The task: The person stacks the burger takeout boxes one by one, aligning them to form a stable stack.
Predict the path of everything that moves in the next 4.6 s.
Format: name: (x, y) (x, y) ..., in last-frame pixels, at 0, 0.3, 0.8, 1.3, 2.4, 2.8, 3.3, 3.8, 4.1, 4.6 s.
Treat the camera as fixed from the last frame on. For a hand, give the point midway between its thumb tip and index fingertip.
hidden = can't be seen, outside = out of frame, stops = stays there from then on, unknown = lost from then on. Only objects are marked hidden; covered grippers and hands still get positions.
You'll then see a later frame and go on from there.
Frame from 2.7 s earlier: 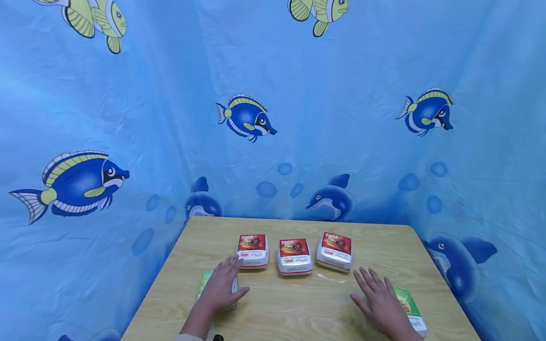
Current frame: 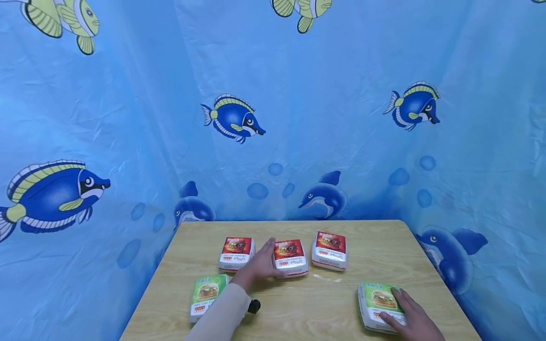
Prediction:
green and white burger box: (381, 307) (382, 308) (372, 307) (373, 307) (366, 307) (363, 306) (358, 303) (349, 301) (346, 291) (339, 275)
right hand: (392, 301) (394, 303) (383, 302) (383, 308) (376, 312) (375, 311) (367, 308) (357, 304) (354, 293) (349, 275)

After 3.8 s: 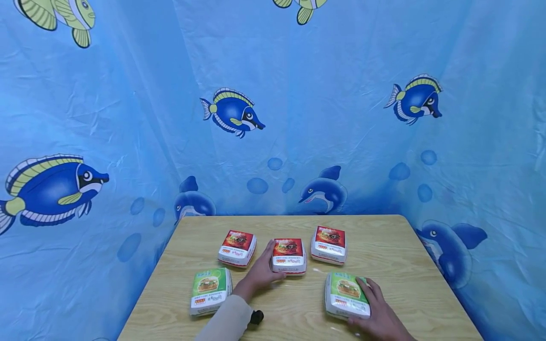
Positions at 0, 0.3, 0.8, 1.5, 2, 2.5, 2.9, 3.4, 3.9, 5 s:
green and white burger box: (347, 296) (344, 285) (337, 267) (330, 254) (318, 249) (309, 248) (301, 246) (296, 242) stops
right hand: (355, 299) (353, 287) (348, 270) (340, 255) (327, 250) (317, 250) (310, 247) (306, 243) (304, 245) (298, 247)

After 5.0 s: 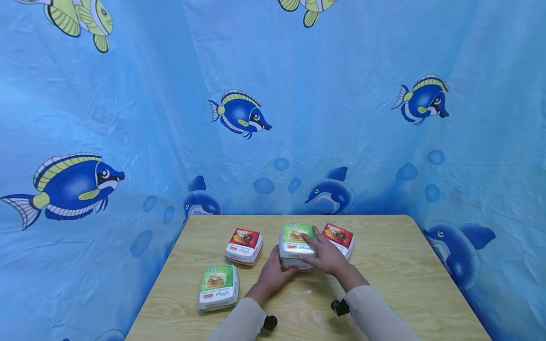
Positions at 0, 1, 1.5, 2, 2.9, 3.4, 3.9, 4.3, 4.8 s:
left hand: (295, 255) (291, 253) (289, 253) (290, 248) (289, 248) stops
right hand: (304, 245) (319, 238) (316, 247) (316, 243) (316, 241) (315, 242) (316, 243) (319, 245) (333, 248)

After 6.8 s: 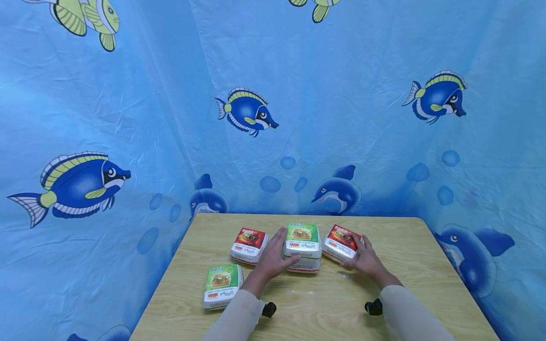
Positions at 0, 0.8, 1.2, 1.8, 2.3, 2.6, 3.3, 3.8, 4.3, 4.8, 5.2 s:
red and white burger box: (342, 244) (343, 245) (352, 250) (351, 250) (352, 242) (349, 234) (342, 223) (337, 219) (329, 220) (320, 222) (312, 226)
right hand: (352, 249) (353, 247) (363, 252) (364, 252) (365, 244) (361, 235) (354, 224) (349, 221) (342, 220) (332, 223) (325, 226)

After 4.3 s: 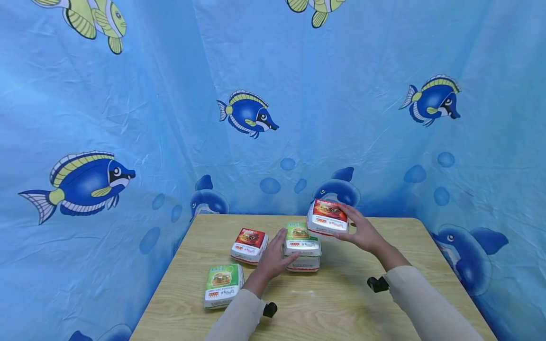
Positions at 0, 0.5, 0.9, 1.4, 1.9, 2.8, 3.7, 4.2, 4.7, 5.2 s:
red and white burger box: (328, 219) (319, 221) (312, 225) (307, 225) (306, 226) hidden (303, 226) stops
right hand: (340, 219) (331, 222) (324, 225) (319, 226) (317, 226) unknown

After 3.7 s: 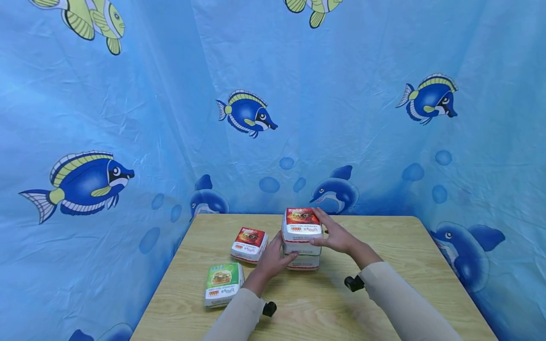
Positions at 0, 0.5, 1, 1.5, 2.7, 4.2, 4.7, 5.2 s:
red and white burger box: (249, 244) (249, 244) (249, 244) (249, 244) (251, 244) (251, 241) (252, 224) (254, 208)

